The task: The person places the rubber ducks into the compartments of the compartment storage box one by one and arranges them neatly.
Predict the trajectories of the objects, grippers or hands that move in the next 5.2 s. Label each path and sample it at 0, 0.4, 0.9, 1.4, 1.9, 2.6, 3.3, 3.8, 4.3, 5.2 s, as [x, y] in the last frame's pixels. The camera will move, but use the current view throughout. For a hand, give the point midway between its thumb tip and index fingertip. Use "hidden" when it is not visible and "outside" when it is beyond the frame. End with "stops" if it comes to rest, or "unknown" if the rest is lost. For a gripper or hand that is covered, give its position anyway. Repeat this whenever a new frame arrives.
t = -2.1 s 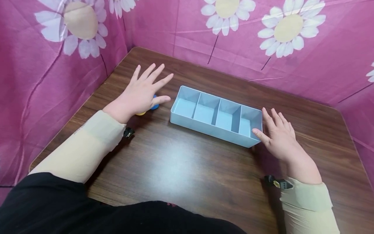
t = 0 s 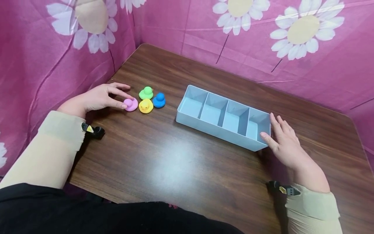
pink rubber duck: [131, 104] [131, 104] [132, 102] [139, 98] [153, 92] [188, 93] [196, 100] [197, 105] [197, 107] [196, 108]
left hand: [130, 102] [131, 102] [131, 100] [140, 95] [154, 89] [191, 90] [200, 98] [202, 104] stops

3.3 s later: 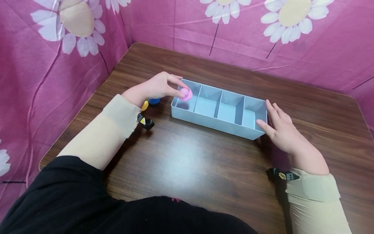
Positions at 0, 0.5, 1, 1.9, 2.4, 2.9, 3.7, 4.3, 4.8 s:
pink rubber duck: [186, 94] [187, 99] [188, 101] [187, 102] stops
left hand: [190, 92] [193, 97] [193, 98] [193, 100] [193, 99] [164, 78] [139, 100] [141, 101] [139, 98]

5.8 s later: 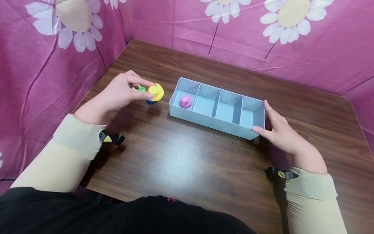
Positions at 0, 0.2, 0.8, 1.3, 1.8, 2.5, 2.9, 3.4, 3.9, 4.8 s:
yellow rubber duck: [155, 92] [161, 90] [190, 93] [204, 95] [205, 100] [204, 104] [205, 106] [208, 106] [207, 107] [205, 107]
left hand: [157, 89] [162, 87] [193, 90] [208, 93] [211, 98] [211, 103] [213, 104] [215, 103] [214, 104] [174, 78]

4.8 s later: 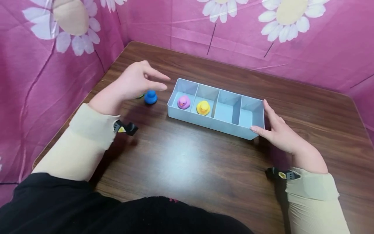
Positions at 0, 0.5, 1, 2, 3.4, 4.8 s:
green rubber duck: [139, 96] [139, 96] [138, 91] [139, 86] [189, 84] [231, 112]
left hand: [172, 81] [142, 81] [140, 86] [142, 83] [195, 80] [237, 110]

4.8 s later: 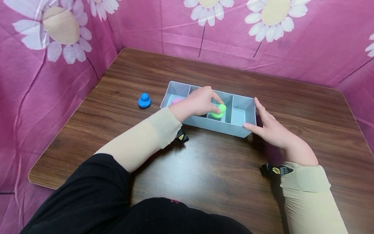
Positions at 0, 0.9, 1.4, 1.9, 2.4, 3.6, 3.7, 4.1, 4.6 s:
left hand: [227, 109] [224, 110] [224, 111] [223, 110] [223, 112] [224, 110] [224, 110] [224, 105] [190, 80]

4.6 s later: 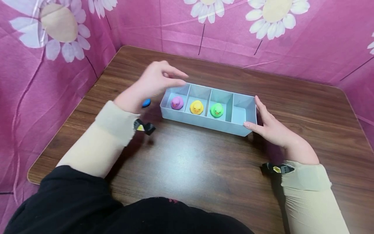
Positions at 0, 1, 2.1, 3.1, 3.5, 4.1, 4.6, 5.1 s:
blue rubber duck: [146, 103] [144, 99] [147, 89] [202, 87] [225, 95] [244, 103] [245, 107] [243, 112]
left hand: [189, 78] [146, 94] [150, 84] [207, 83] [232, 90] [253, 99] [253, 104] [251, 108]

